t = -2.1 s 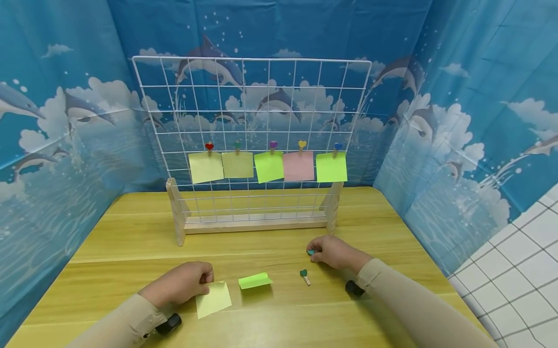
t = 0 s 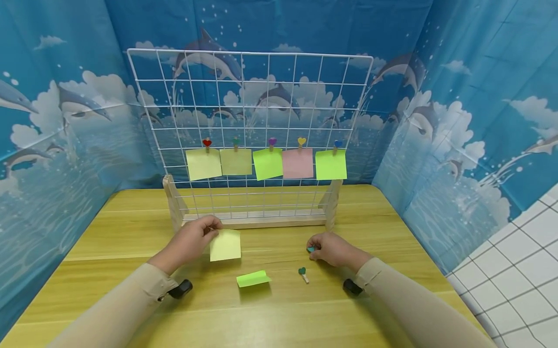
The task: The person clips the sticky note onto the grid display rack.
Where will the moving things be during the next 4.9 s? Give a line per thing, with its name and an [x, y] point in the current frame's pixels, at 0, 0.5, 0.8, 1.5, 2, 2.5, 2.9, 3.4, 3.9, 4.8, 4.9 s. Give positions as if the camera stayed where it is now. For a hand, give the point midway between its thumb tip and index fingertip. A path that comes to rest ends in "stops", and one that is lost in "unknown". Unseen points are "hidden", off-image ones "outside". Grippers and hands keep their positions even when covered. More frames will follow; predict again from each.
pale yellow sticky note: [225, 246] [229, 235] [235, 225] [241, 212] [243, 208] stops
light blue heart clip: [310, 250] [311, 251] [311, 251] [311, 250] [310, 250] [310, 251] [310, 251] [310, 251] [313, 252] [299, 233] [296, 229]
left hand: [228, 232] [233, 223] [238, 213] [244, 202] [247, 199] stops
right hand: [318, 255] [318, 255] [318, 255] [318, 255] [318, 255] [317, 256] [318, 255] [318, 256] [319, 256] [306, 233] [303, 229]

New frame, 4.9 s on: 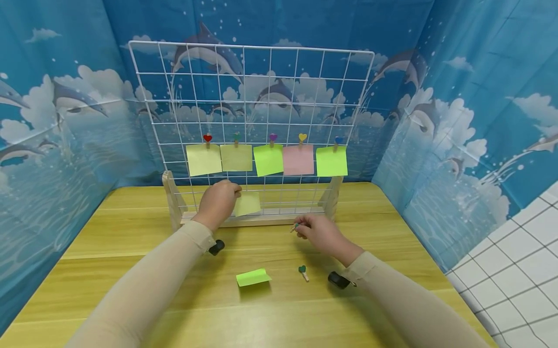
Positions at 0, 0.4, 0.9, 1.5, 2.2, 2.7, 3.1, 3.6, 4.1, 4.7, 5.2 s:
light blue heart clip: [296, 227] [287, 211] [271, 201] [262, 191] [257, 190] stops
right hand: [303, 227] [292, 211] [278, 200] [269, 191] [265, 190] [263, 189] stops

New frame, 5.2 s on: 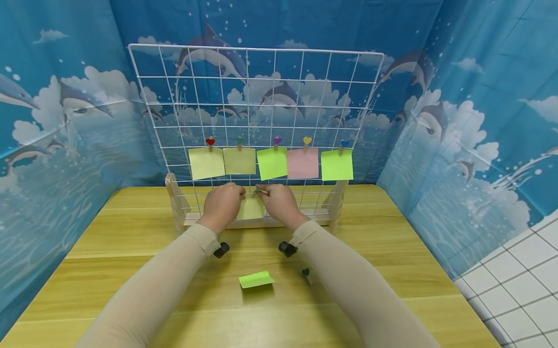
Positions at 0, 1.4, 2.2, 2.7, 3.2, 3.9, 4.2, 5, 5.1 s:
left hand: [254, 196] [254, 197] [254, 197] [251, 197] [251, 202] [248, 209] [246, 213] [247, 225] [247, 226]
right hand: [264, 190] [263, 190] [263, 191] [264, 191] [268, 194] [282, 203] [289, 208] [294, 221] unknown

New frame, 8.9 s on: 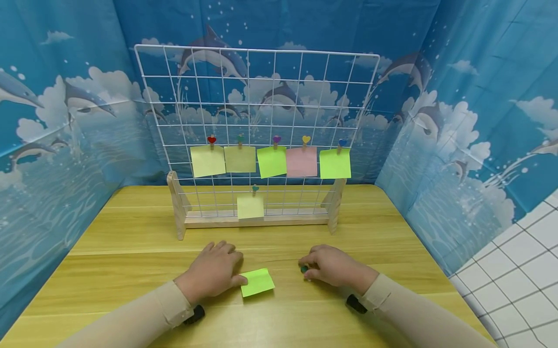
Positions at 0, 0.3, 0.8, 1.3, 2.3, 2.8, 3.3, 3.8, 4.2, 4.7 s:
neon green sticky note: [257, 282] [257, 285] [257, 287] [257, 287] [257, 285] [253, 287] [257, 277] [268, 257] [270, 246] [275, 228]
left hand: [253, 270] [252, 273] [252, 280] [254, 283] [253, 275] [256, 271] [263, 260] [267, 244] [270, 235] [276, 220]
right hand: [310, 270] [311, 270] [315, 273] [321, 275] stops

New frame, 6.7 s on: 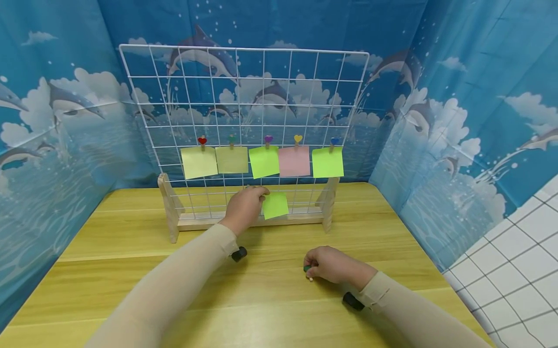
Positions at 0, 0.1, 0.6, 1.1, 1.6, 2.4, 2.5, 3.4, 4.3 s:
dark green heart clip: [309, 272] [309, 272] [309, 272] [309, 273] [308, 272] [308, 265] [306, 260] [299, 222] [286, 192]

